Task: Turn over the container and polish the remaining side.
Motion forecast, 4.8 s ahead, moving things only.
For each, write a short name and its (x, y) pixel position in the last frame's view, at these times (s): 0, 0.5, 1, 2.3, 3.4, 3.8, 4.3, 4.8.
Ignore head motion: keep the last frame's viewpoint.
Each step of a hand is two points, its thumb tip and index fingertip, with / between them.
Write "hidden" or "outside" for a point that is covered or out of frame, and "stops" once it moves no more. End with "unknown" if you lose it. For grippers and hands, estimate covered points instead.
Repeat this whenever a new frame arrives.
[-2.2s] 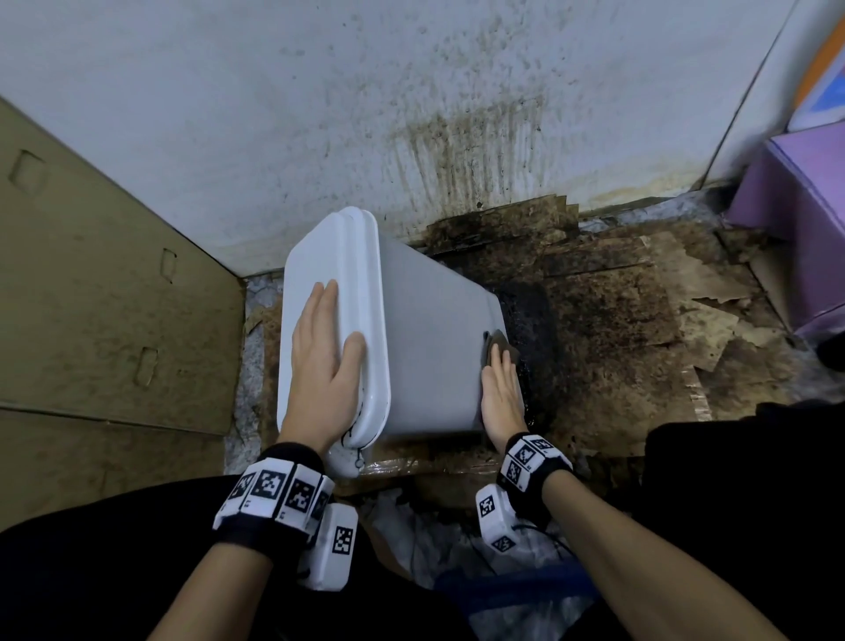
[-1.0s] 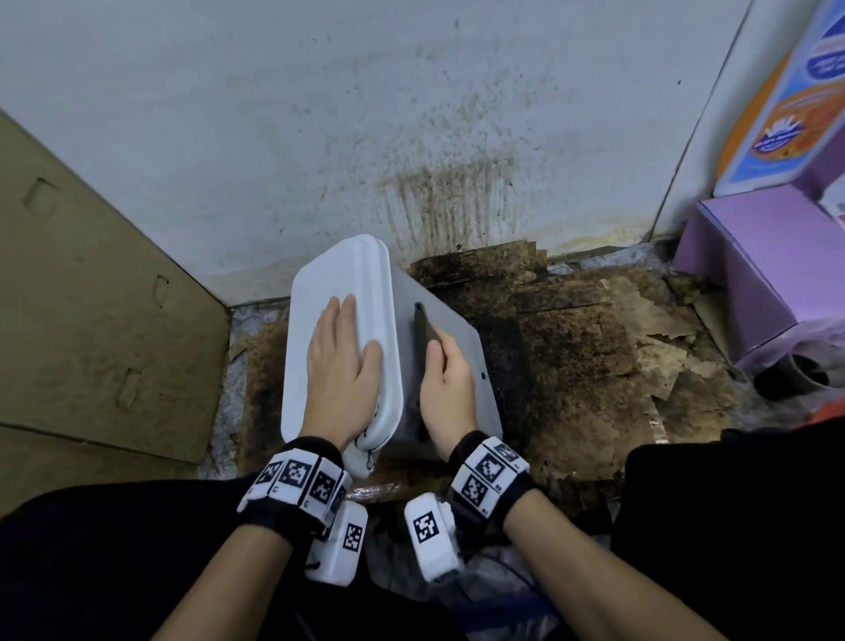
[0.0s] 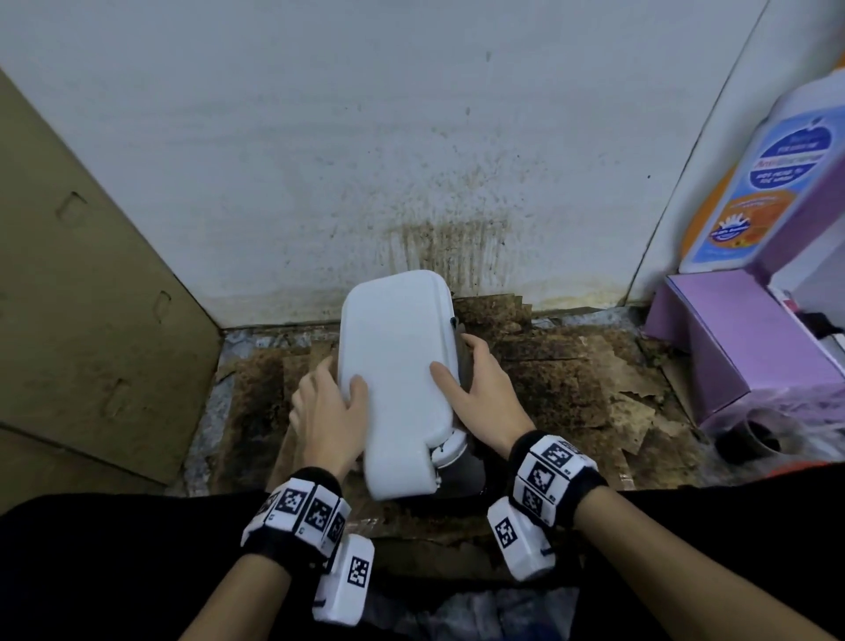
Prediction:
white lidded pedal bin: (401, 377) (435, 378) (444, 376) (439, 382) (449, 383) (444, 383) (437, 382) (444, 382)
dark brown sandpaper sheet: (461, 350) (500, 358) (513, 364) (516, 303) (563, 353) (548, 335) (534, 312) (551, 327)
left hand: (356, 375)/(330, 360) (414, 373)/(387, 380) (419, 379)/(397, 370) (411, 409)/(376, 413) (377, 378)/(371, 352) (373, 375)/(339, 346) (364, 394)/(335, 418) (357, 375)/(333, 381)
right hand: (433, 362)/(462, 332) (457, 366)/(497, 339) (468, 376)/(517, 348) (478, 298)/(516, 289) (511, 345)/(573, 346) (522, 321)/(556, 322) (515, 306)/(532, 303) (532, 317)/(552, 313)

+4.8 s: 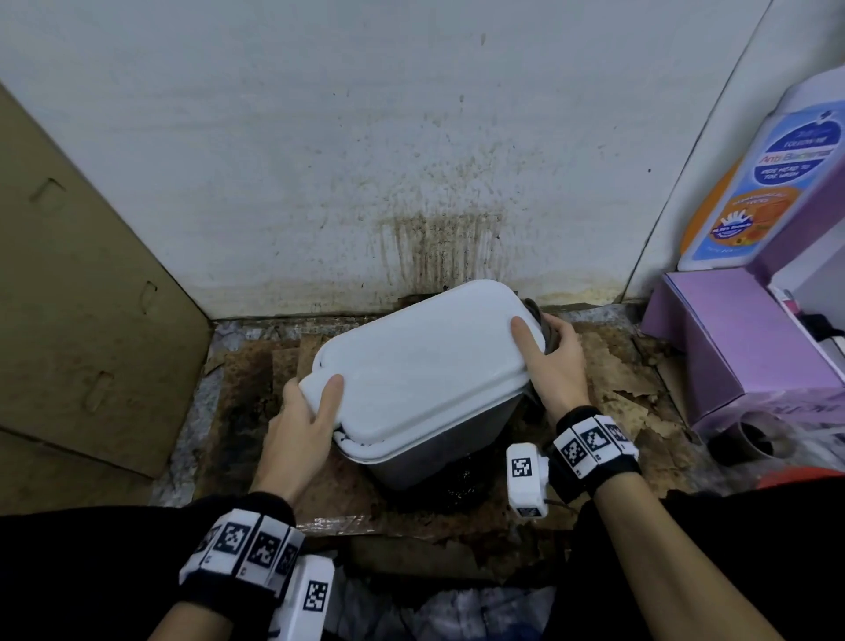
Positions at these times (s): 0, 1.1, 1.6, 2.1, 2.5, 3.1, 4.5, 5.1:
white lidded pedal bin: (428, 383) (430, 382) (365, 375) (345, 368) (348, 377) (341, 371) (335, 372) (333, 372)
dark brown sandpaper sheet: (540, 328) (552, 360) (481, 343) (453, 330) (397, 317) (368, 314) (359, 313) (432, 361)
left hand: (336, 375)/(314, 380) (322, 338)/(296, 317) (454, 302)/(440, 272) (389, 308)/(379, 275) (367, 305)/(359, 272) (332, 303)/(330, 271) (317, 306)/(318, 278) (298, 306)/(303, 276)
right hand: (520, 317)/(542, 313) (554, 362)/(552, 349) (482, 334)/(472, 321) (460, 322)/(459, 304) (396, 322)/(405, 299) (359, 338)/(367, 301) (349, 338)/(353, 301) (425, 378)/(429, 352)

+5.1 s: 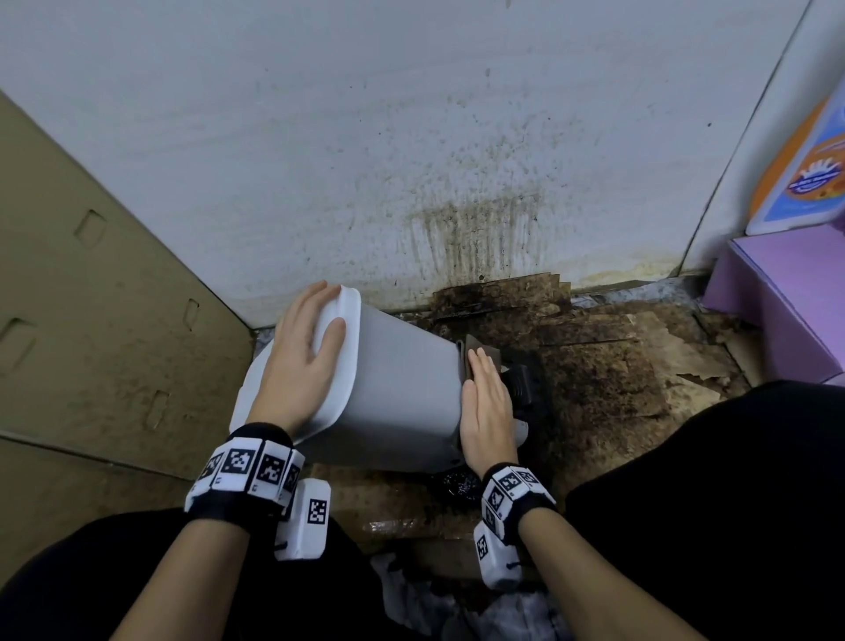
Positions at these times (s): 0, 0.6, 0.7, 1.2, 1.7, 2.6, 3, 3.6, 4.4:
dark brown sandpaper sheet: (478, 362) (398, 328) (401, 329) (482, 361) (433, 341) (485, 363) (425, 343) (410, 349) (464, 369)
right hand: (472, 382)/(474, 352) (389, 353)/(389, 314) (397, 356)/(396, 314) (478, 374)/(477, 348) (426, 350)/(424, 317) (481, 371)/(479, 349) (416, 352)/(414, 318) (416, 388)/(407, 345) (452, 393)/(455, 359)

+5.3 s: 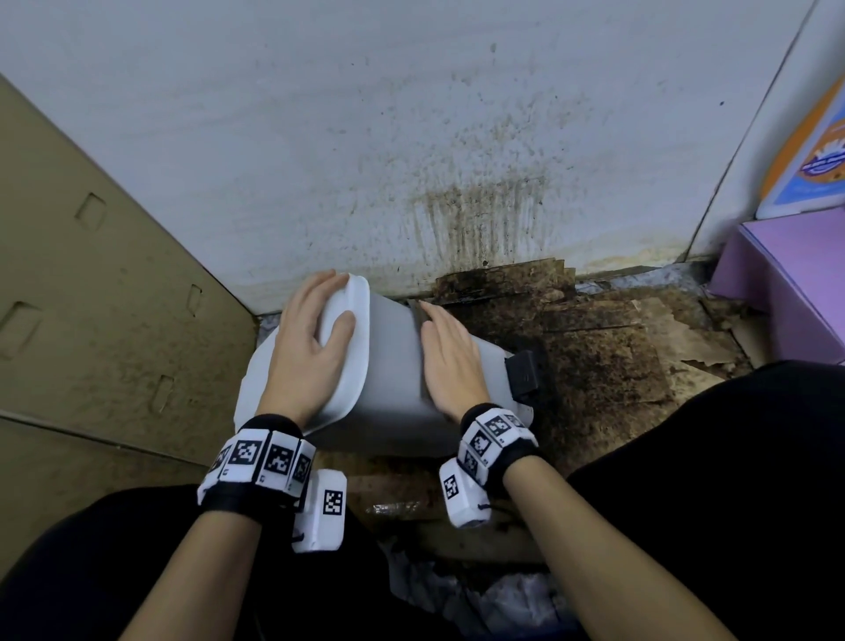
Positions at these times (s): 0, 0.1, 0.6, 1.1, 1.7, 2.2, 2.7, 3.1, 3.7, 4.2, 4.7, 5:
white lidded pedal bin: (379, 373) (376, 373) (374, 375) (374, 374) (381, 375) (384, 374) (387, 377) (385, 378) (404, 377) (449, 370) (478, 374) (479, 372)
dark brown sandpaper sheet: (422, 328) (449, 341) (459, 344) (392, 308) (490, 353) (450, 334) (429, 325) (424, 311) (466, 300) (566, 304) (602, 321) (616, 345)
left hand: (345, 313)/(346, 278) (339, 314)/(343, 280) (336, 317)/(340, 280) (345, 314)/(347, 280) (349, 311)/(350, 276) (361, 311)/(361, 275) (376, 311)/(375, 275) (385, 308)/(386, 273) (392, 308)/(419, 278) (340, 339)/(319, 332) (387, 349)/(350, 354) (386, 323)/(354, 317)
right hand: (433, 325)/(425, 304) (455, 332)/(446, 316) (467, 335)/(455, 322) (384, 332)/(379, 293) (488, 372)/(485, 343) (433, 354)/(436, 321) (414, 345)/(418, 311) (440, 315)/(437, 287) (440, 310)/(469, 269) (549, 309)/(563, 279) (562, 319)/(602, 296) (570, 338)/(623, 324)

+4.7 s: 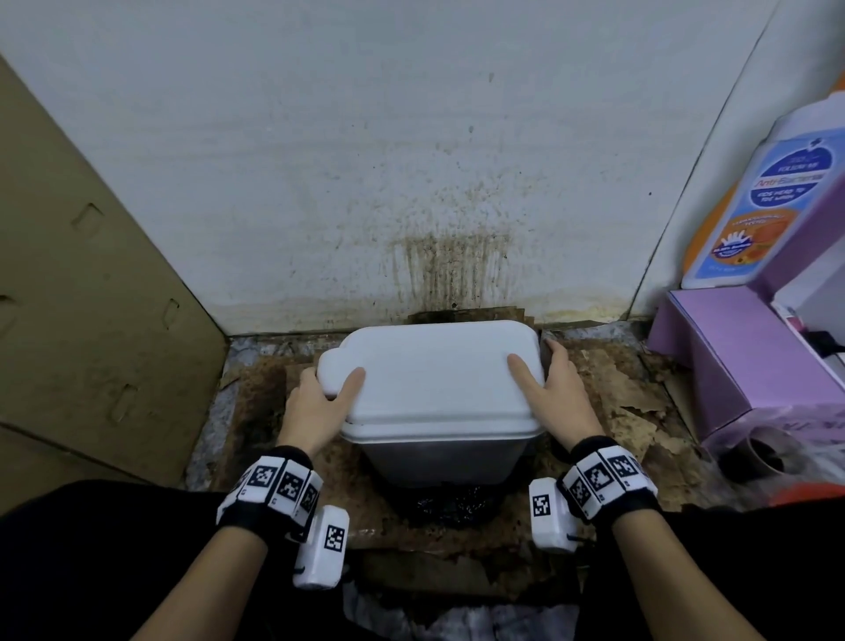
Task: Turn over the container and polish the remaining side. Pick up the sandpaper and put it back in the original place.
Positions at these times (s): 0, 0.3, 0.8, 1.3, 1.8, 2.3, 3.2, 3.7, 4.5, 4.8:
white lidded pedal bin: (438, 397) (439, 394) (421, 392) (419, 391) (420, 394) (430, 396) (433, 393) (437, 396) stops
dark brown sandpaper sheet: (545, 357) (555, 377) (531, 382) (512, 342) (516, 364) (514, 396) (500, 382) (506, 378) (420, 387) (433, 395)
left hand: (359, 367)/(323, 373) (360, 344)/(331, 338) (347, 332)/(305, 337) (395, 376)/(370, 380) (396, 371)/(373, 377) (398, 356)/(377, 364) (410, 377)/(389, 386) (412, 373)/(395, 381) (398, 371)/(409, 349) (413, 372)/(412, 365)
right hand: (511, 352)/(548, 337) (517, 367)/(563, 361) (498, 366)/(542, 365) (490, 340)/(507, 328) (489, 361)/(512, 351) (480, 389)/(513, 383) (460, 384)/(502, 362) (512, 382)/(508, 369) (420, 413)/(400, 398) (454, 391)/(446, 366)

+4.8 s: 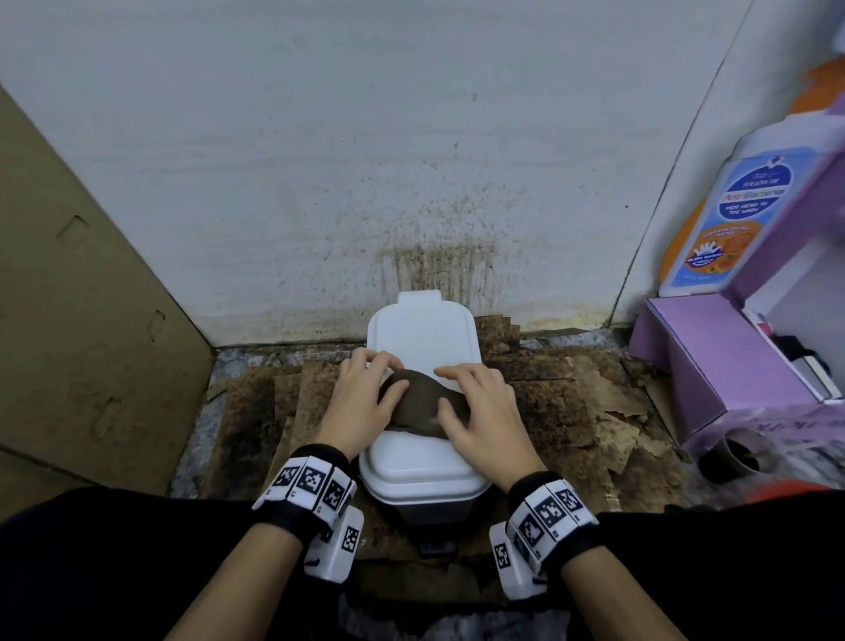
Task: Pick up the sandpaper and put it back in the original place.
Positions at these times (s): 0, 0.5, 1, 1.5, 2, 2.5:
dark brown sandpaper sheet: (422, 402) (435, 391) (494, 373) outside outside (780, 586)
left hand: (403, 380)/(402, 373) (406, 355)/(404, 353) (437, 320)/(435, 317) (772, 276)/(762, 268) outside (757, 523)/(773, 523)
right hand: (442, 398)/(435, 373) (446, 401)/(451, 391) (551, 382)/(548, 376) outside outside (813, 631)/outside

